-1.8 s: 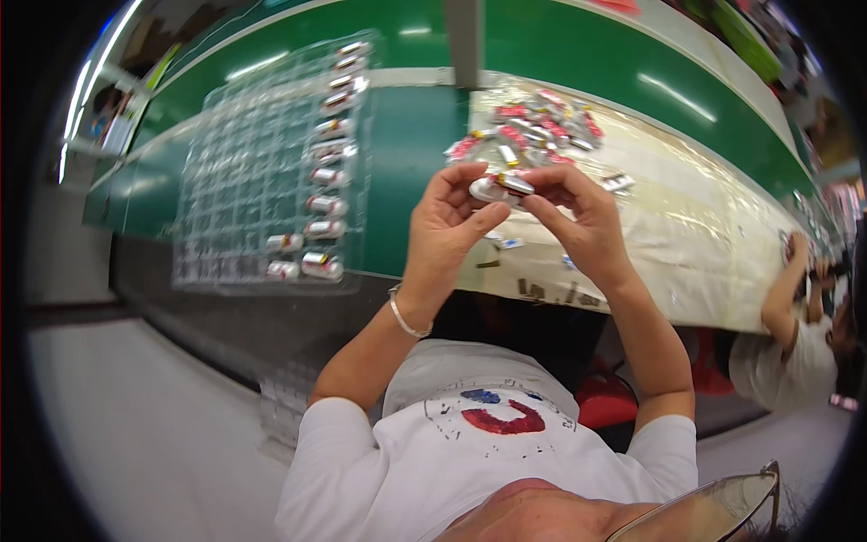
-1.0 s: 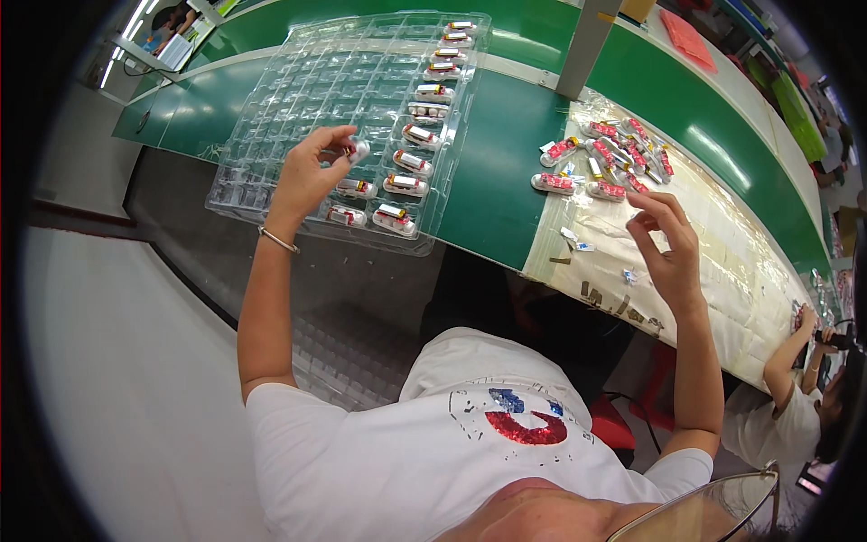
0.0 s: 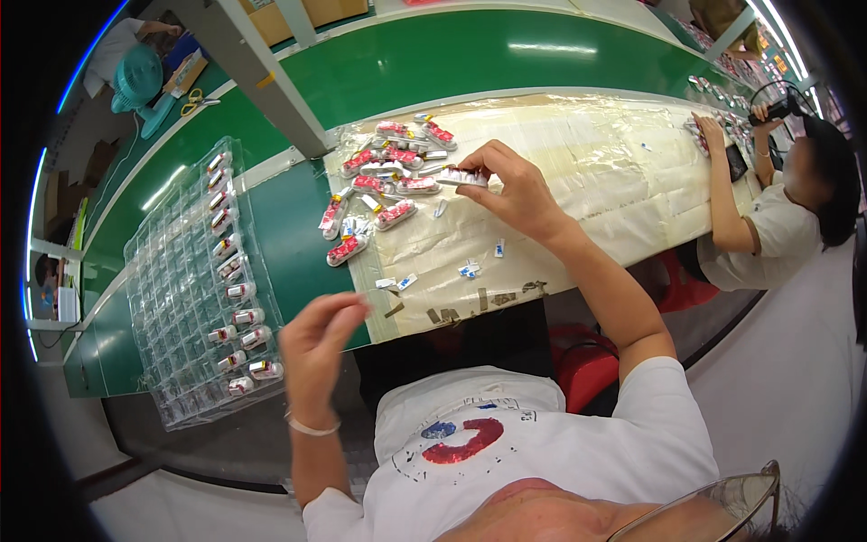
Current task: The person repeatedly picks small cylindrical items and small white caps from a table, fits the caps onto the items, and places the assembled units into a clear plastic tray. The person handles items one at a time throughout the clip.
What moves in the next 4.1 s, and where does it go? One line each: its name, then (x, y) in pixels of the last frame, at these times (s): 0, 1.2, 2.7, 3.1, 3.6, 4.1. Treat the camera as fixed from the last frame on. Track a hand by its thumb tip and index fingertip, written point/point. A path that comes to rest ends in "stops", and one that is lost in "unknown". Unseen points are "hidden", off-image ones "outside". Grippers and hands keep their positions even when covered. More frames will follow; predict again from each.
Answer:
white and red module with silver battery: (462, 178) (392, 272) (388, 268) (391, 266) (387, 264) (386, 252)
left hand: (353, 312)/(357, 298) (383, 246)/(396, 236) (371, 245)/(382, 227) (379, 247)/(383, 227) stops
right hand: (464, 191)/(466, 171) (418, 240)/(415, 236) (462, 201)/(454, 197) (426, 217)/(414, 205) (403, 221)/(402, 215) (393, 213)/(394, 216)

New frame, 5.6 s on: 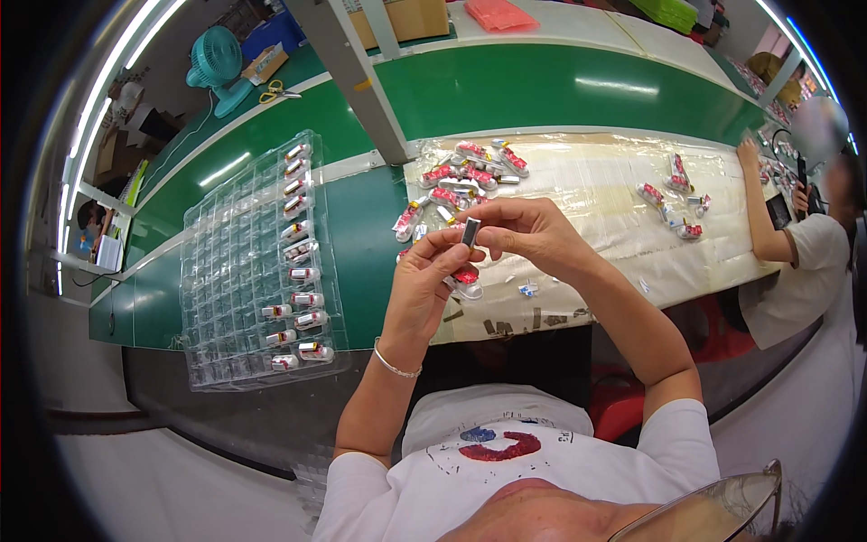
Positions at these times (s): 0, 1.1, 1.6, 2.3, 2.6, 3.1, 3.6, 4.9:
white and red module with silver battery: (463, 268) (446, 247) (443, 245) (440, 251) (441, 255) (443, 265) (448, 260) (454, 262)
left hand: (457, 246)/(461, 234) (446, 270)/(436, 217) (445, 258)/(427, 211) (444, 265)/(431, 225) (440, 267)/(425, 232) (422, 255)/(443, 236) (435, 268)/(447, 243) (452, 277)/(440, 245)
right hand: (479, 235)/(464, 220) (482, 230)/(471, 213) (481, 253)/(470, 230) (478, 265)/(472, 252) (477, 256)/(469, 240) (480, 268)/(467, 244) (473, 267)/(461, 244) (483, 255)/(478, 239)

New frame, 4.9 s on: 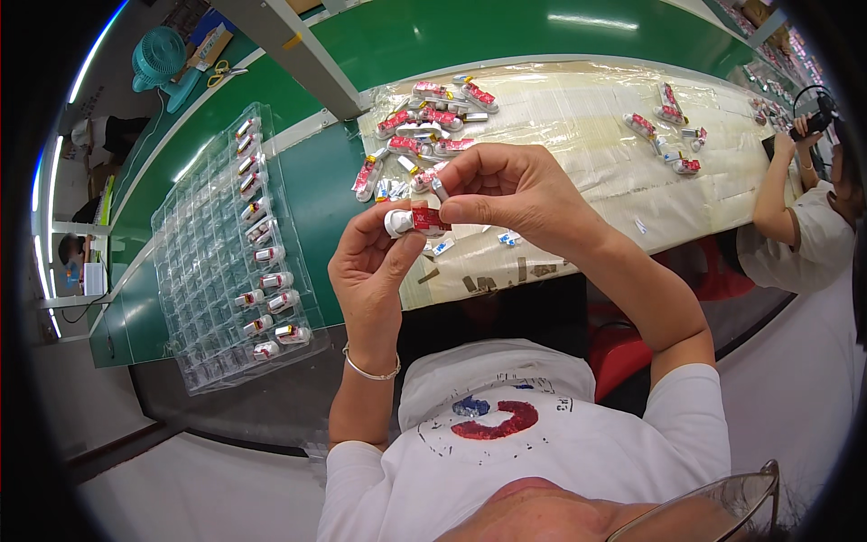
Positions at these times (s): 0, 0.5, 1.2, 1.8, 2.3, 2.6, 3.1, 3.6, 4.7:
white and red module with silver battery: (415, 221) (410, 220) (405, 221) (387, 224) (399, 215) (398, 214) (396, 210) (406, 210) (412, 202)
left hand: (416, 238)/(398, 203) (414, 238)/(398, 204) (413, 237)/(394, 200) (375, 235)/(358, 201) (361, 227)/(358, 199) (373, 227)/(364, 200) (383, 234)/(369, 206) (397, 238)/(378, 207) (388, 221)/(383, 195)
right hand: (446, 210)/(441, 190) (447, 234)/(422, 206) (437, 235)/(422, 211) (425, 249)/(408, 199) (414, 239)/(405, 204) (418, 236)/(413, 204) (418, 231)/(425, 208) (433, 230)/(444, 219) (440, 210)/(452, 205)

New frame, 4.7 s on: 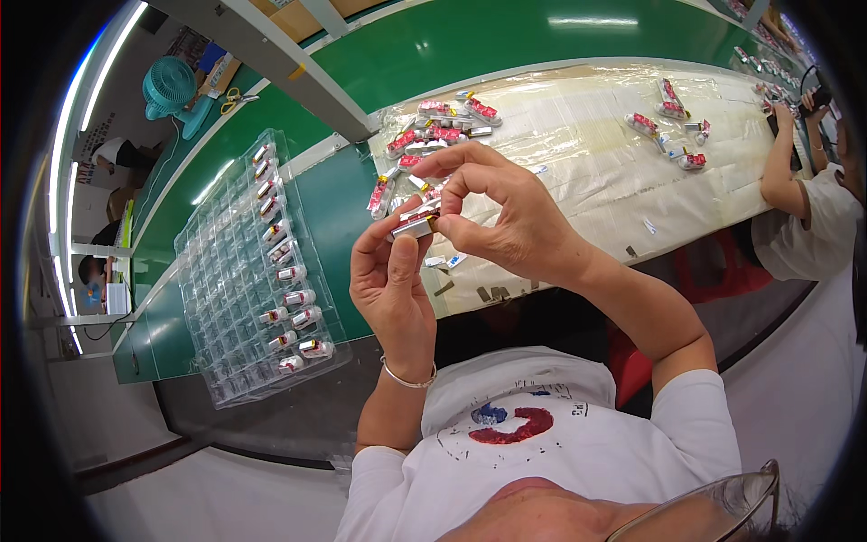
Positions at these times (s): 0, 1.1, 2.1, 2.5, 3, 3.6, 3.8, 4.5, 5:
white and red module with silver battery: (417, 220) (411, 238) (399, 259) (345, 298) (258, 296) stops
white and red module with silver battery: (443, 192) (443, 192) (443, 192) (443, 192) (443, 192) (441, 194) (426, 208) (430, 274) (440, 268)
left hand: (399, 238)/(393, 214) (429, 258)/(383, 226) (420, 246)/(405, 219) (360, 303)/(346, 283) (256, 300)/(252, 290) (263, 299)/(255, 285) (399, 275)/(397, 248) (428, 247)/(438, 234) (431, 238)/(444, 236)
right hand: (446, 226)/(457, 220) (439, 251)/(425, 207) (435, 240)/(431, 217) (399, 278)/(387, 249) (488, 177)/(479, 168) (452, 198)/(449, 182) (437, 217)/(439, 202) (456, 239)/(441, 227) (457, 234)/(453, 225)

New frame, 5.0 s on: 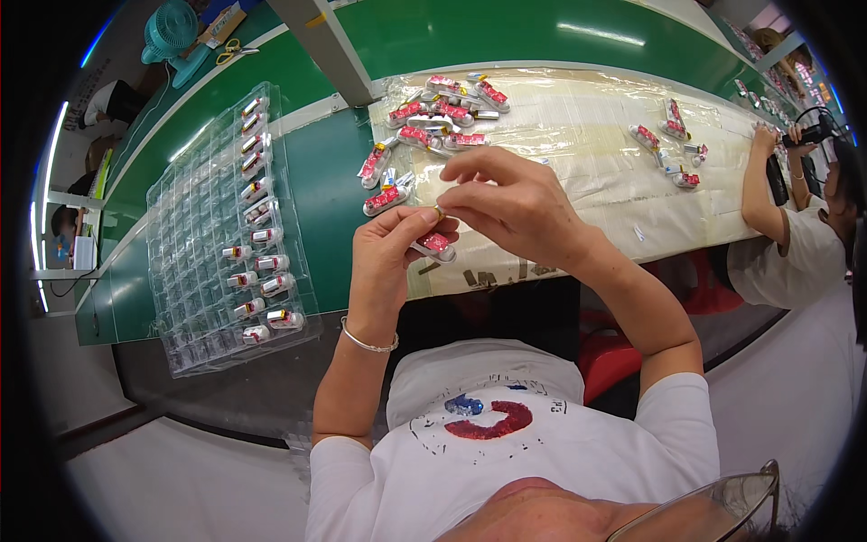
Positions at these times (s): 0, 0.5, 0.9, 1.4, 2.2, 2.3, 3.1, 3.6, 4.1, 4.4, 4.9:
white and red module with silver battery: (433, 244) (437, 237) (434, 235) (431, 231) (436, 230) (436, 230) (440, 240) (433, 216) (425, 210) (410, 200) (417, 217)
left hand: (427, 212)/(439, 212) (429, 210)/(437, 212) (428, 208)/(436, 210) (423, 205)/(431, 205) (426, 205)/(435, 205) (426, 205)/(435, 205) (429, 211)/(441, 206) (424, 216)/(417, 175) (415, 214)/(413, 178) (403, 206)/(394, 169) (390, 207)/(410, 181)
right hand: (457, 211)/(456, 200) (463, 216)/(470, 211) (462, 216)/(465, 207) (455, 212)/(454, 202) (459, 209)/(458, 200) (458, 206)/(457, 196) (460, 197)/(445, 181) (470, 202)/(455, 179) (466, 207)/(450, 182) (469, 205)/(453, 179) (458, 223)/(436, 196)

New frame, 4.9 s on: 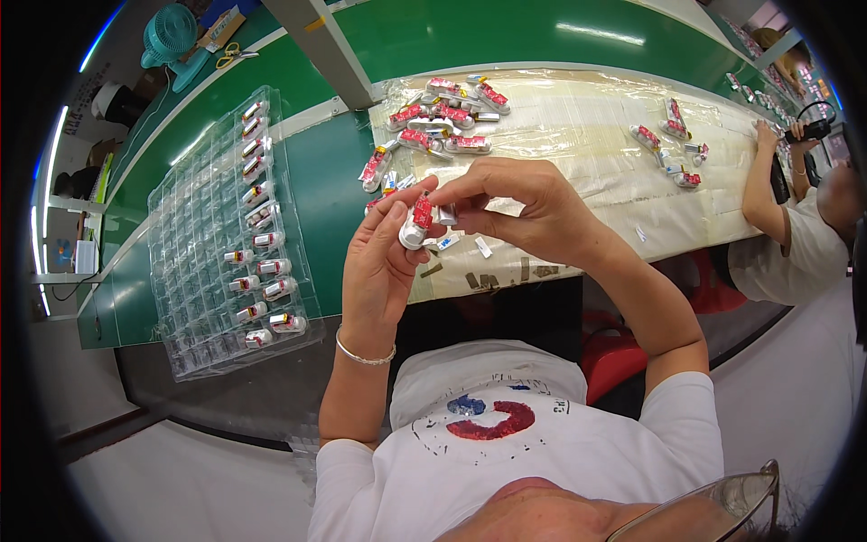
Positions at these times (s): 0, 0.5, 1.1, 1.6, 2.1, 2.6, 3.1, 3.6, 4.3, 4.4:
white and red module with silver battery: (419, 221) (420, 211) (439, 210) (500, 186) (578, 171) (586, 163) (590, 155) (613, 142) (602, 140) (601, 140)
left hand: (392, 211)/(411, 185) (419, 229)/(428, 197) (441, 226)/(431, 191) (500, 204)/(496, 167) (576, 186)/(575, 153) (585, 177)/(582, 146) (593, 163)/(587, 138) (606, 151)/(599, 114) (581, 131)/(582, 120) (580, 131)/(579, 119)
right hand: (460, 227)/(437, 200) (459, 227)/(443, 206) (471, 185)/(463, 178) (529, 191)/(533, 172) (605, 188)/(608, 172) (614, 181)/(615, 168) (611, 174)/(616, 161) (625, 170)/(631, 135) (614, 163)/(617, 131) (617, 159)/(621, 129)

